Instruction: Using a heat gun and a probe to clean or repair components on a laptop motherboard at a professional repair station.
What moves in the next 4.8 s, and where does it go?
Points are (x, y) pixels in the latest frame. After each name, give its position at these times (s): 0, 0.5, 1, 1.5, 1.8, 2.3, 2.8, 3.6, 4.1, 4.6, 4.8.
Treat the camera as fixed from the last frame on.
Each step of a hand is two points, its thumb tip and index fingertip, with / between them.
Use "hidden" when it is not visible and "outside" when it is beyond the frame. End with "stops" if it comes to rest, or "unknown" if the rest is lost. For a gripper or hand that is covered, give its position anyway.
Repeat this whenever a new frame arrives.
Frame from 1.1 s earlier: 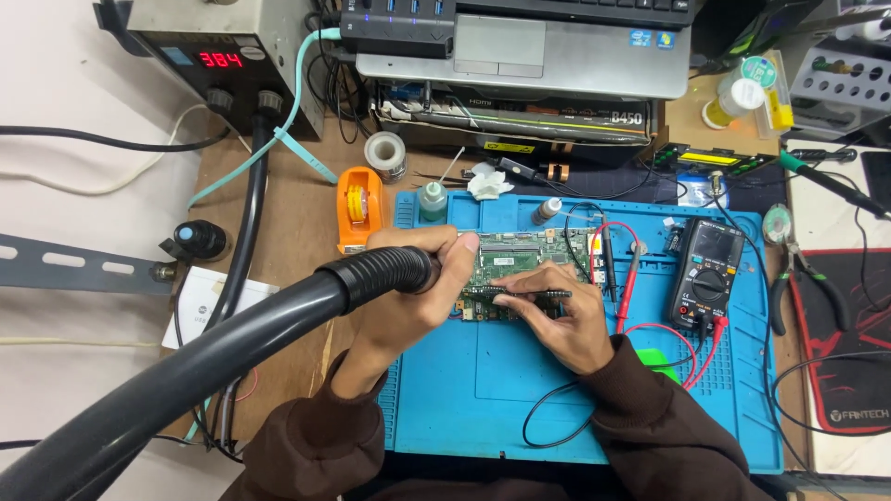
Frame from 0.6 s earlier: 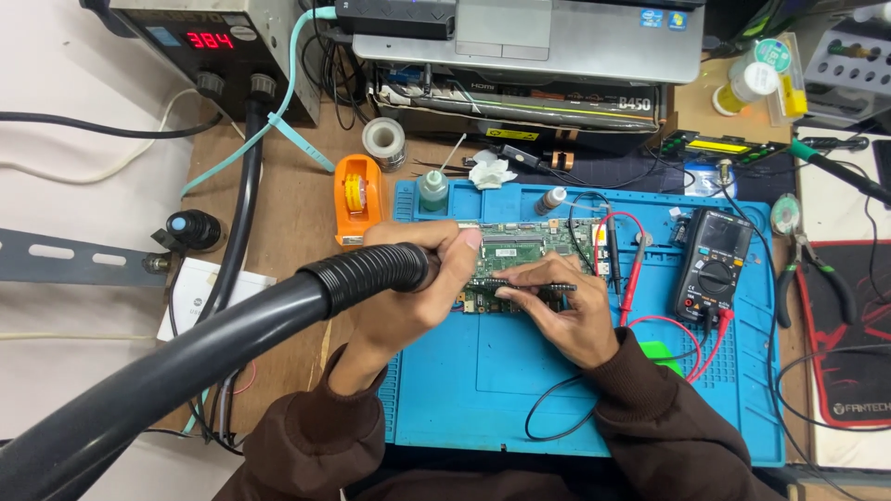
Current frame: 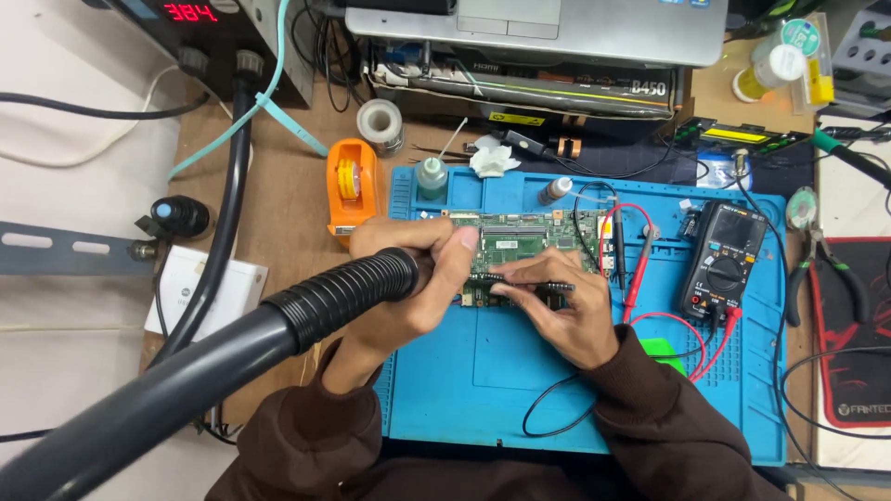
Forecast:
black hot air gun with hose: (406, 273) (223, 323) (212, 335) (206, 334) (263, 326) (416, 293) (416, 276) (412, 278) (387, 280) (400, 281) (398, 281)
black tweezers: (526, 283) (529, 234) (438, 258) (431, 275) (558, 272) (549, 284) (534, 290) stops
left hand: (476, 225)/(426, 293) (260, 270)/(261, 338) (244, 283)/(256, 353) (233, 287)/(245, 354) (303, 278)/(304, 348) (482, 260)/(419, 309) (478, 238)/(425, 301) (478, 238)/(425, 304) (456, 241)/(414, 315) (461, 235)/(415, 303) (462, 239)/(416, 307)
right hand: (497, 285)/(505, 285) (493, 243)/(513, 233) (445, 267)/(444, 282) (442, 295)/(436, 306) (520, 279)/(544, 268) (515, 295)/(538, 282) (502, 293)/(513, 287) stops

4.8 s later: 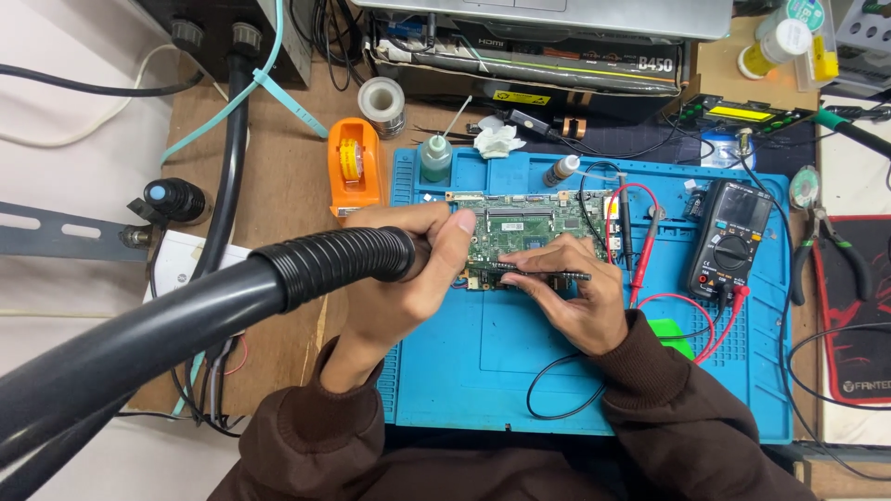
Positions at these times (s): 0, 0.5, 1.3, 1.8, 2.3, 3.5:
black hot air gun with hose: (408, 255) (420, 255) (414, 253) (409, 251) (388, 262) (223, 293)
black tweezers: (537, 271) (537, 272) (537, 271) (537, 272) (541, 271) (495, 210)
left hand: (473, 211)/(426, 282) (484, 209)/(433, 278) (479, 206)/(431, 278) (475, 209)/(437, 285) (456, 209)/(418, 282) (250, 236)/(256, 308)
right hand: (506, 270)/(515, 270) (504, 271)/(513, 271) (505, 272)/(517, 272) (505, 272)/(517, 272) (506, 270)/(518, 270) (471, 221)/(489, 210)

